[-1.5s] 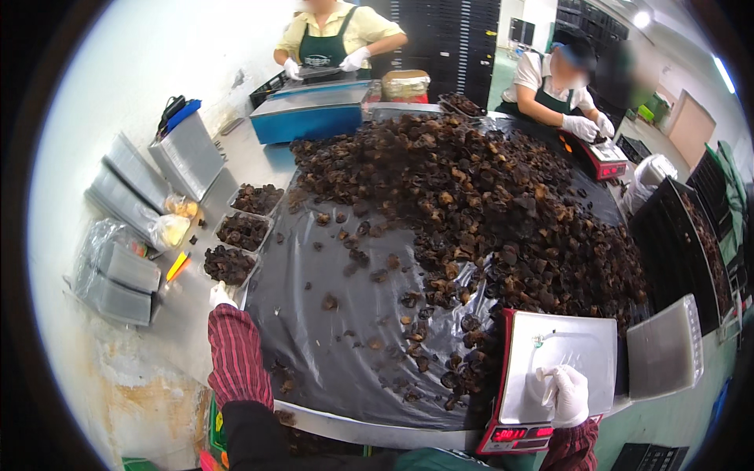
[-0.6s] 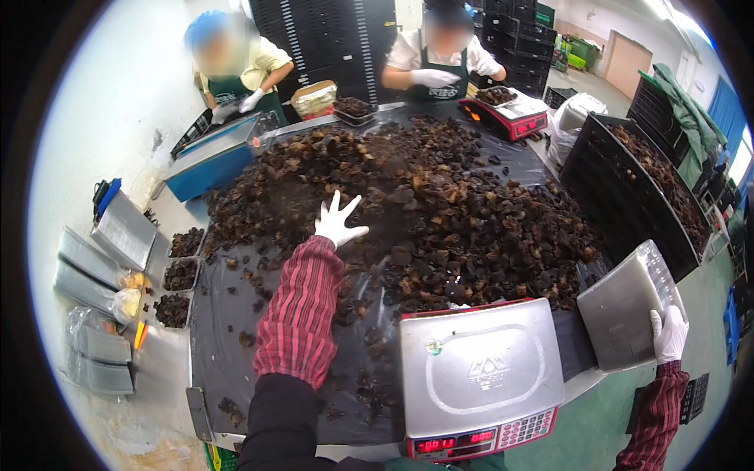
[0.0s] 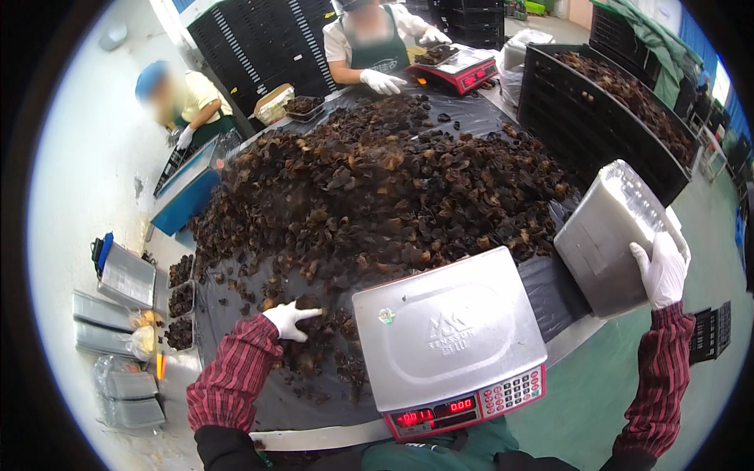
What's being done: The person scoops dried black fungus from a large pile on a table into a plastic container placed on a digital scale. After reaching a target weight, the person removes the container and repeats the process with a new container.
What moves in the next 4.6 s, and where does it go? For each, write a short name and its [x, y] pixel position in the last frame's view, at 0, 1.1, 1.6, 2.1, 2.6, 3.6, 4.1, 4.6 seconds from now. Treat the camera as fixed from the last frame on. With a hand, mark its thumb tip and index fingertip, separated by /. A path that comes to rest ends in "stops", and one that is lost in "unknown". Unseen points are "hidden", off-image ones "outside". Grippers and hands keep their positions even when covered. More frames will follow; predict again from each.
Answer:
clear plastic tray: hidden hidden hidden hidden hidden [467, 295] [454, 312] [460, 309]
left hand: [304, 336]/[320, 311] [425, 243]/[429, 238] [459, 240]/[475, 232] [325, 282]/[330, 261] [302, 318]/[299, 299] [358, 365]/[348, 346] [305, 339]/[296, 321] [333, 368]/[334, 357]
right hand: [639, 248]/[655, 240] [631, 247]/[649, 250] [637, 249]/[656, 252] [645, 239]/[656, 245] [664, 231]/[668, 239] [488, 347]/[490, 339] [507, 346]/[506, 338] [525, 342]/[525, 335]

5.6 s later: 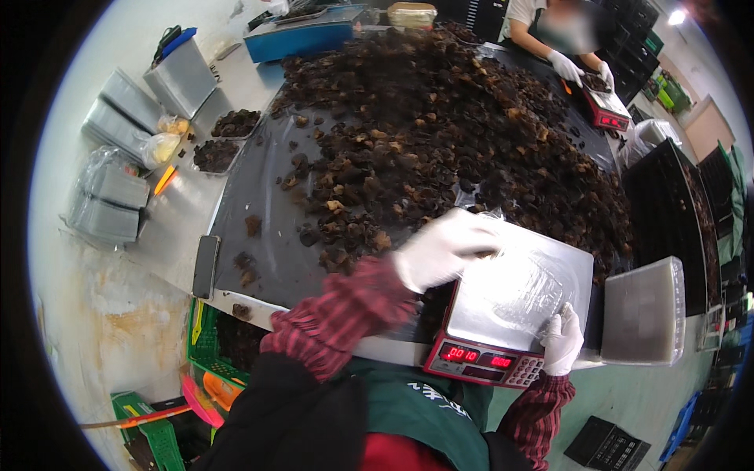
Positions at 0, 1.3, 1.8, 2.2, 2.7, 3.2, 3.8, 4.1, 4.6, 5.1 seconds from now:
clear plastic tray: [516, 280] [502, 269] stops
left hand: [482, 259]/[494, 248] [378, 225]/[383, 215] [521, 286]/[527, 270] [448, 244]/[453, 221] [359, 238]/[363, 227] [501, 298]/[522, 278] [355, 297]/[358, 271] [354, 285]/[361, 277] [358, 265]/[367, 254] [512, 290]/[527, 292]
right hand: [556, 319]/[565, 307] [559, 317]/[575, 306] [537, 294]/[553, 274] [553, 291]/[579, 274] [563, 287]/[575, 275] [548, 297]/[562, 285] [476, 326]/[486, 311] [391, 327]/[411, 302] [390, 311]/[388, 306] [527, 310]/[537, 300]

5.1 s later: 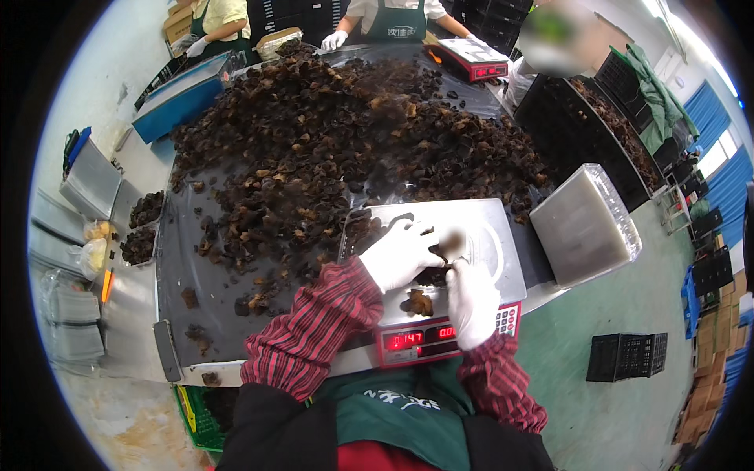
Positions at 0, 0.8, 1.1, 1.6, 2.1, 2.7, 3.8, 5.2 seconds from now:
clear plastic tray: [406, 245] [410, 250] [414, 252] [408, 255] [406, 254] [331, 280] [135, 282] [138, 262]
left hand: [426, 263]/[442, 259] [402, 292]/[406, 282] [372, 270]/[375, 258] [323, 248]/[328, 237] [383, 210]/[382, 210] [298, 280]/[293, 280] [137, 303]/[139, 298] [324, 256]/[317, 229]
right hand: [448, 275]/[452, 262] [487, 273]/[495, 258] [494, 278]/[497, 265] [478, 290]/[484, 287] [482, 284]/[480, 296] [420, 239]/[416, 251] [477, 231]/[473, 239] [623, 228]/[625, 231]

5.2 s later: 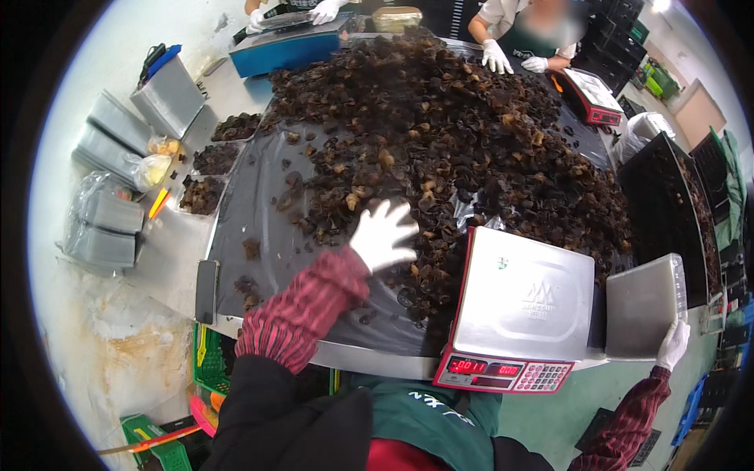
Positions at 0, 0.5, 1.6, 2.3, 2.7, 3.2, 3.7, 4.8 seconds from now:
clear plastic tray: hidden hidden hidden [546, 304] [517, 287] stops
left hand: [412, 254]/[413, 224] [392, 294]/[401, 282] [351, 233]/[355, 222] [367, 254]/[374, 235] [517, 304]/[530, 293] [520, 304]/[530, 286] [528, 330]/[536, 297] [365, 294]/[374, 285]
right hand: [676, 322]/[676, 325] [679, 328]/[678, 334] [680, 329]/[678, 332] [544, 347]/[544, 336] [560, 329]/[574, 314] [539, 316]/[555, 301] [517, 332]/[529, 309] [576, 331]/[575, 323]

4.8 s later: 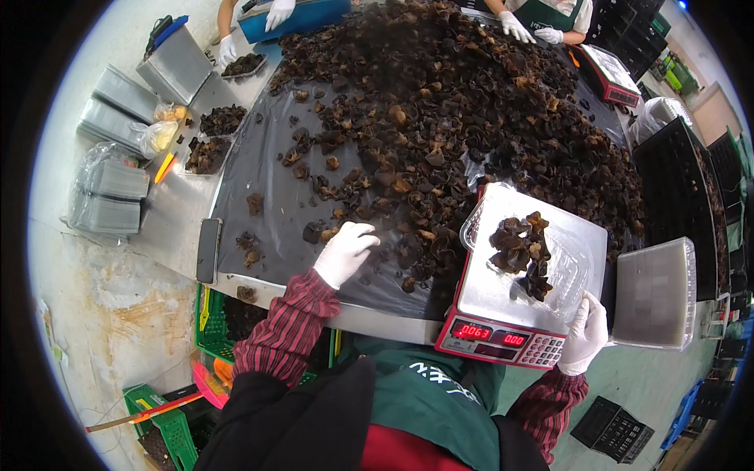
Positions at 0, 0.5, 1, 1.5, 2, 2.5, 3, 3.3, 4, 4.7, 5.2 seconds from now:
left hand: [367, 252]/[377, 242] [494, 225]/[504, 210] [387, 222]/[388, 213] [265, 287]/[264, 273] [338, 243]/[329, 233] [395, 190]/[404, 168] [435, 180]/[442, 165] [558, 273]/[572, 256] [523, 254]/[551, 223] [396, 205]/[393, 198] [511, 220]/[521, 208]
right hand: [586, 303]/[585, 294] [568, 295]/[581, 282] [588, 293]/[591, 288] [597, 296]/[600, 290] [596, 301]/[599, 297] [581, 301]/[587, 293] [573, 297]/[582, 289] [574, 289]/[588, 275] [578, 281]/[589, 266] [587, 305]/[592, 298] [583, 303]/[589, 295]

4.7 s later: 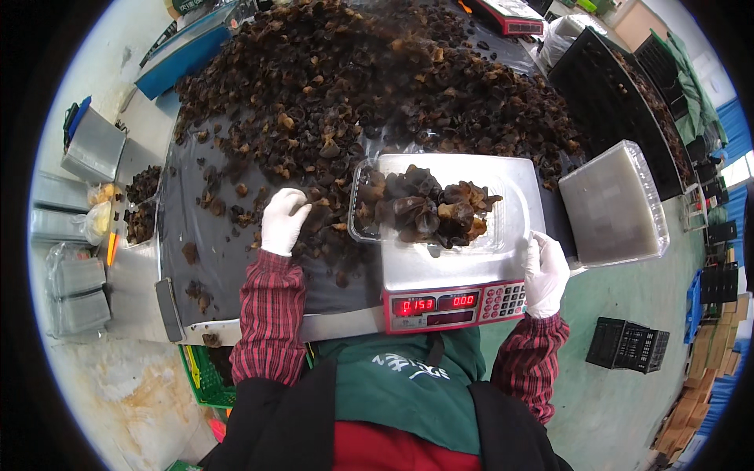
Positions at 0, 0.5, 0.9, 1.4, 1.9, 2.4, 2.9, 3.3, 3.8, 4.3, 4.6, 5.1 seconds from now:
clear plastic tray: [426, 206] [426, 206] [428, 210] [425, 207] [425, 207] [428, 208] [423, 206] [425, 206] [425, 206] [425, 205] [392, 230] [225, 251]
left hand: [308, 208]/[303, 202] [405, 185]/[409, 170] [432, 201]/[444, 188] [305, 205]/[304, 201] [311, 167]/[309, 160] [380, 161]/[392, 152] [410, 154]/[413, 150] [321, 186]/[321, 179] [326, 191]/[320, 184] [412, 163]/[406, 162] [369, 199]/[367, 202] [200, 282]/[199, 285]
right hand: [532, 242]/[535, 234] [524, 242]/[530, 232] [504, 233]/[503, 209] [495, 201]/[491, 186] [506, 199]/[509, 188] [550, 242]/[546, 234] [471, 258]/[458, 263] [511, 262]/[497, 263] [507, 262]/[493, 264] [456, 260]/[442, 264] [441, 257]/[437, 274] [347, 267]/[338, 282]

